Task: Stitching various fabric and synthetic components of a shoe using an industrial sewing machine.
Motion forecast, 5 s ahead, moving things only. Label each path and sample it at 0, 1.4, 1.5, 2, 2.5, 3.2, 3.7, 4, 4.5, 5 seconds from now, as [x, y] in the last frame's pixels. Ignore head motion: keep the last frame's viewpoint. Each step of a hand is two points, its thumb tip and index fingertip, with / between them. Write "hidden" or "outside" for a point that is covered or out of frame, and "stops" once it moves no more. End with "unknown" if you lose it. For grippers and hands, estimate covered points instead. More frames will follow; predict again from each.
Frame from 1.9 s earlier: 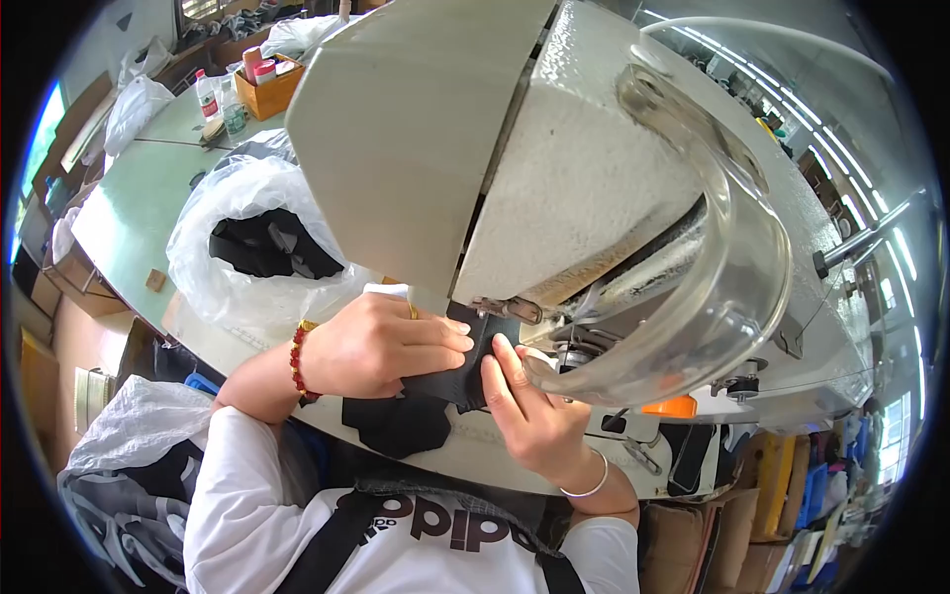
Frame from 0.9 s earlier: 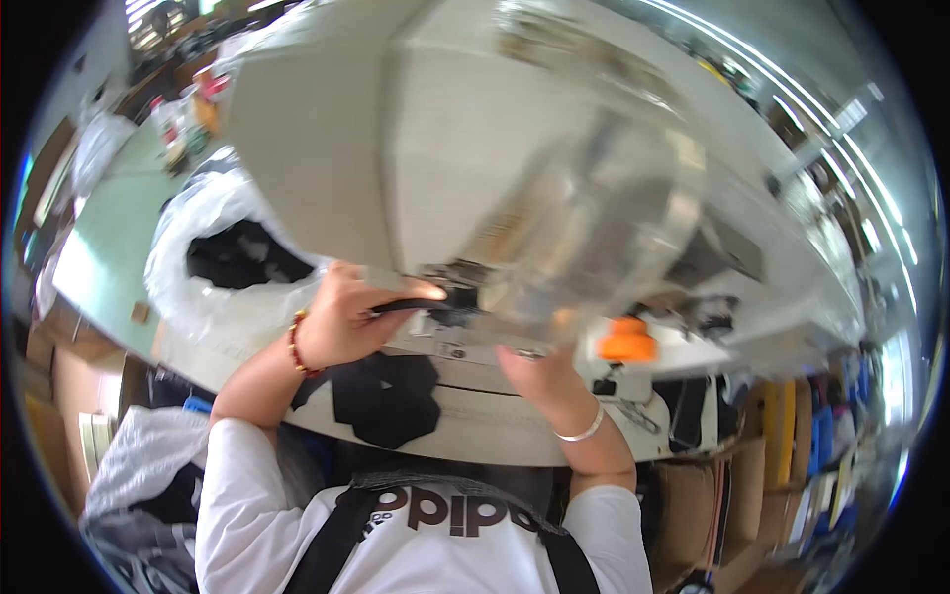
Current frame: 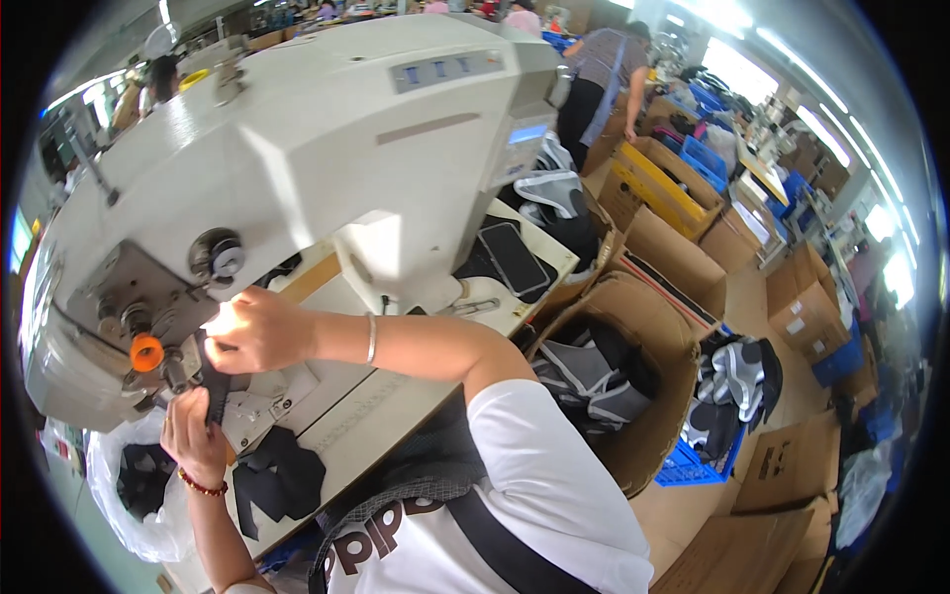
black and grey shoe upper: [217, 383] [238, 395] [237, 396] [233, 399] [240, 395] [260, 388] [237, 387] stops
left hand: [200, 418]/[200, 391] [231, 433]/[226, 418] [233, 433]/[226, 418] [213, 424]/[203, 410] [233, 435]/[223, 433] [217, 429]/[210, 423] [207, 428]/[205, 410] [231, 425]/[224, 412] [220, 417]/[219, 409] [236, 414]/[225, 411]
right hand: [229, 352]/[228, 349] [268, 385]/[268, 397] [268, 386]/[269, 398] [275, 393]/[284, 396] [286, 382]/[278, 389] [325, 350]/[305, 356] [288, 383]/[263, 385] [286, 391]/[261, 385] [289, 363]/[261, 380] [280, 390]/[258, 388]

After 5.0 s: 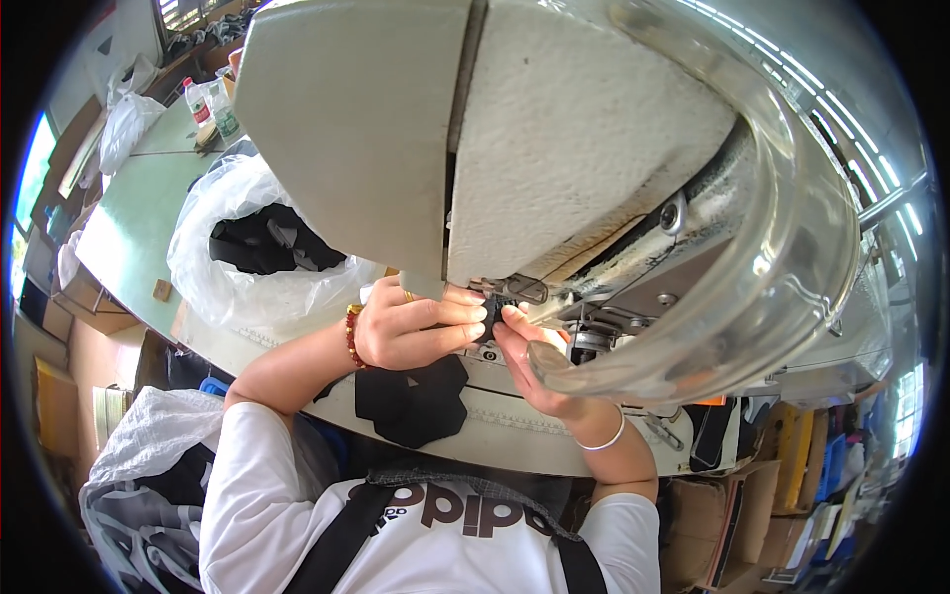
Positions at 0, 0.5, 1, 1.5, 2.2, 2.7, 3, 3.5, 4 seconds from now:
left hand: [469, 341]/[467, 332] [472, 338]/[469, 319] [476, 344]/[481, 331] [464, 336]/[477, 329] [463, 324]/[473, 320] [463, 313]/[478, 306] [459, 315]/[471, 306] [456, 322]/[473, 318] [454, 306]/[469, 308]
right hand: [506, 346]/[499, 331] [512, 338]/[501, 326] [509, 340]/[503, 327] [508, 342]/[502, 328] [516, 348]/[506, 334] [518, 341]/[506, 310] [549, 330]/[524, 313] [552, 328]/[521, 309] [546, 336]/[515, 320]

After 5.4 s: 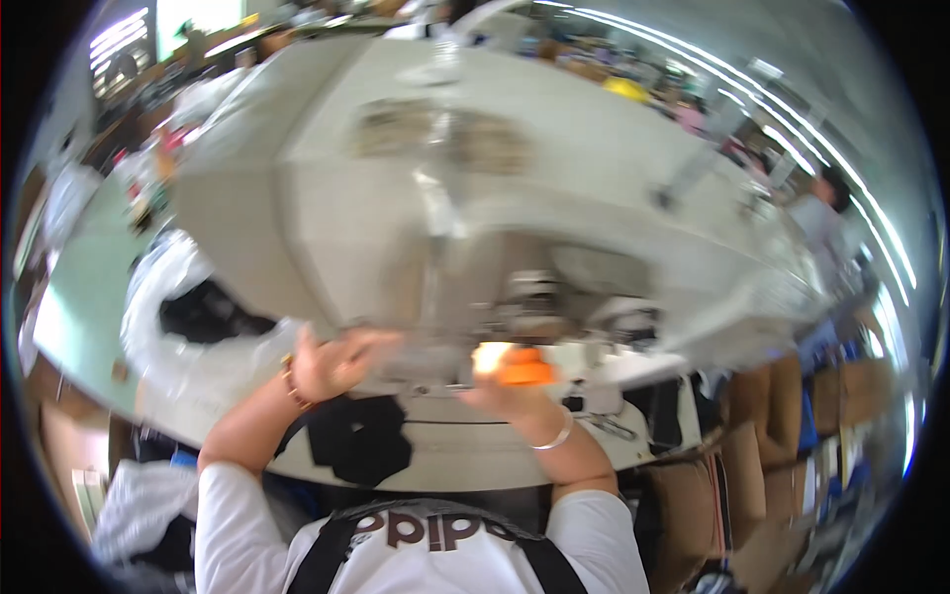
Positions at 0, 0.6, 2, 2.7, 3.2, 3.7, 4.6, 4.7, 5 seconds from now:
black and grey shoe upper: hidden [458, 304] [636, 549] [617, 512] hidden hidden hidden hidden hidden
black and grey shoe upper with white label: hidden hidden hidden hidden hidden [182, 562] [324, 499] [357, 499] [475, 441]
left hand: [367, 351]/[372, 341] [347, 314]/[346, 315] unknown
right hand: [442, 367]/[440, 356] [442, 321]/[442, 294] [659, 553]/[667, 546] [572, 515]/[575, 511] [517, 503]/[503, 487] [448, 500]/[435, 496] [419, 536]/[395, 461] [425, 528]/[406, 464] [526, 440]/[522, 404]

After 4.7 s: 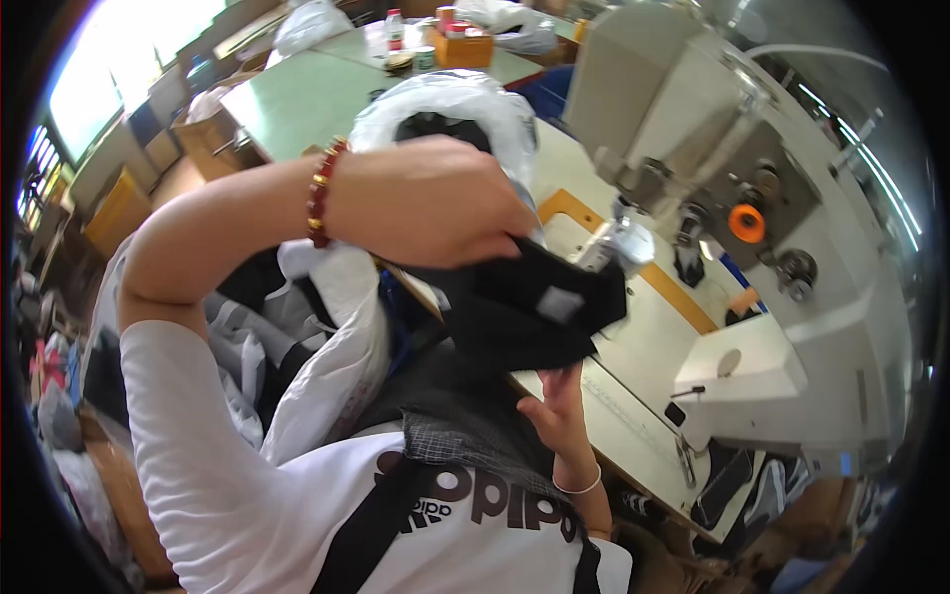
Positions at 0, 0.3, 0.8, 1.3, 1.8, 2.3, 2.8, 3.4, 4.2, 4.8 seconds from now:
black and grey shoe upper with white label: [522, 304] [605, 365] [624, 378] [642, 399] [677, 405] [630, 388] [600, 362] [594, 345] [594, 333] [597, 346]
left hand: [483, 248]/[478, 230] [598, 320]/[609, 324] [500, 363]/[537, 352] [575, 367]/[580, 364] [629, 354]/[610, 360] [689, 323]/[692, 318] [664, 306]/[664, 299] [620, 278]/[617, 293] [609, 269]/[593, 289] [497, 270]/[504, 260]
right hand: [506, 408]/[540, 345] [634, 400]/[649, 373] [671, 405]/[685, 373] [697, 427]/[712, 390] [718, 459]/[738, 445] [538, 466]/[575, 450] [646, 334]/[656, 331] [644, 298]/[660, 279] [645, 276]/[639, 258] [644, 284]/[641, 264]

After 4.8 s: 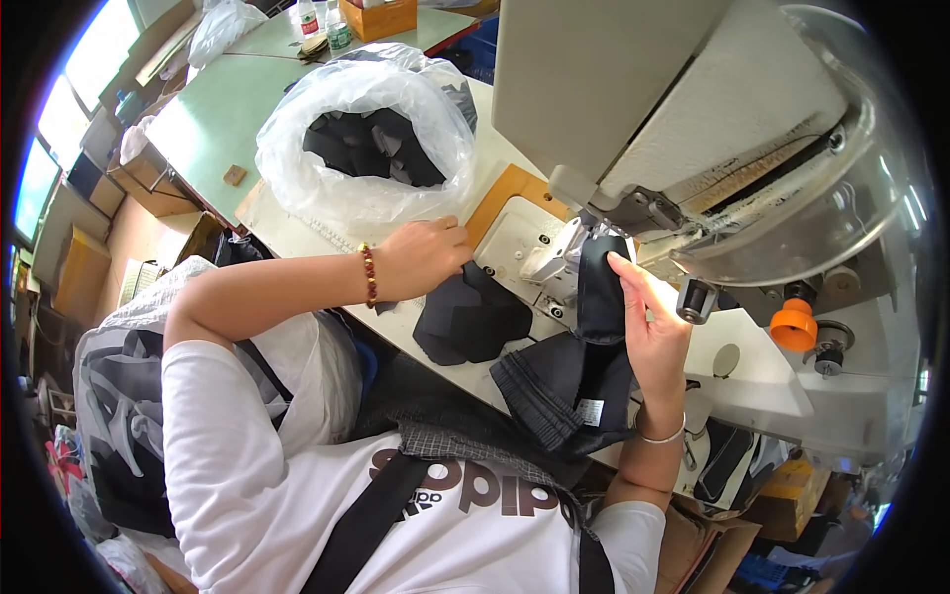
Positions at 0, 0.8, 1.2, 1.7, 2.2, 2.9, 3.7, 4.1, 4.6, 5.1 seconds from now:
black and grey shoe upper with white label: [576, 364] [575, 360] [558, 367] [551, 373] [543, 369] [530, 371] stops
black fabric collar piece: [468, 297] [516, 283] [537, 325] [531, 322] [550, 311] [542, 313] [550, 316] stops
left hand: [451, 277]/[457, 264] [496, 258]/[518, 262] [568, 290]/[592, 288] [550, 276]/[580, 274] [550, 271]/[584, 269] [554, 272]/[570, 277] [547, 273]/[563, 280] [544, 270]/[565, 276] [538, 266]/[561, 271] [549, 264]/[570, 270]
right hand: [625, 285]/[619, 261] [619, 280]/[611, 261] [610, 286]/[606, 268] [605, 290]/[606, 278] [607, 303]/[602, 286] [574, 342]/[576, 309] [569, 339]/[583, 307] [576, 331]/[595, 304] [581, 332]/[595, 306] [579, 333]/[586, 312]

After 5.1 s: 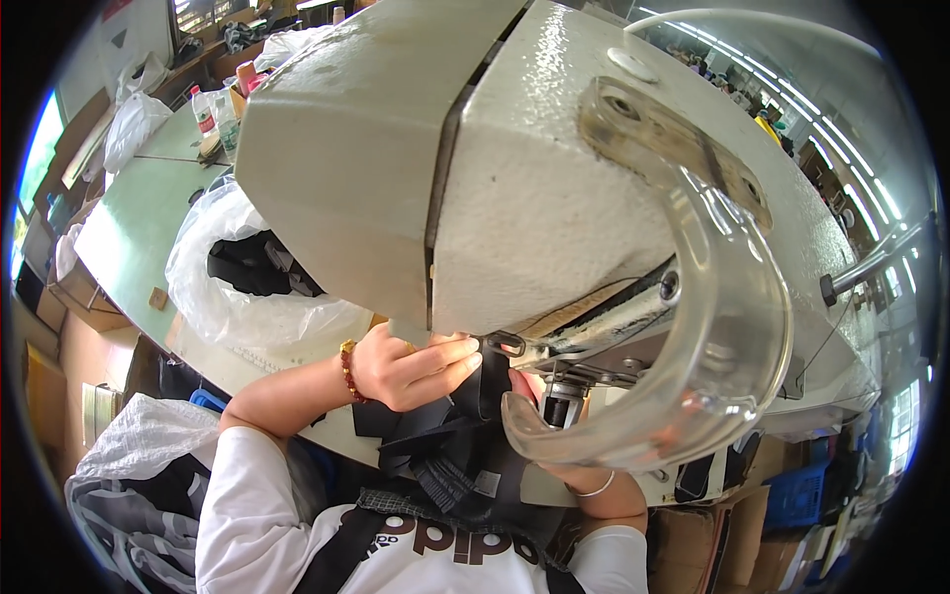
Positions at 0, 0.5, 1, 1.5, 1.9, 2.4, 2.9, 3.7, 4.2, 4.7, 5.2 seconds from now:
black and grey shoe upper with white label: [463, 453] [473, 453] [474, 452] [471, 453] [472, 447] [484, 419] [473, 445] [465, 440] [438, 431] [427, 402] [453, 410]
black fabric collar piece: [468, 398] [477, 394] [475, 394] [473, 394] [474, 388] [443, 378] [460, 404] [466, 386] [473, 425] [453, 435] [367, 380]
left hand: [448, 355]/[468, 357] [455, 359]/[467, 355] [452, 359]/[469, 351] [449, 359]/[468, 354] [446, 367]/[472, 354] [485, 366]/[489, 336] [474, 399]/[476, 376] [435, 406]/[439, 390] [428, 396]/[405, 379] [434, 371]/[434, 355] [428, 373]/[437, 366]
right hand: [501, 403]/[503, 382] [517, 384]/[510, 359] [520, 368]/[510, 342] [521, 375]/[512, 348] [522, 367]/[516, 341] [528, 377]/[536, 354] [529, 392]/[516, 379] [480, 427]/[485, 383] [489, 445]/[483, 442] [482, 451]/[471, 447] [474, 400]/[507, 368]

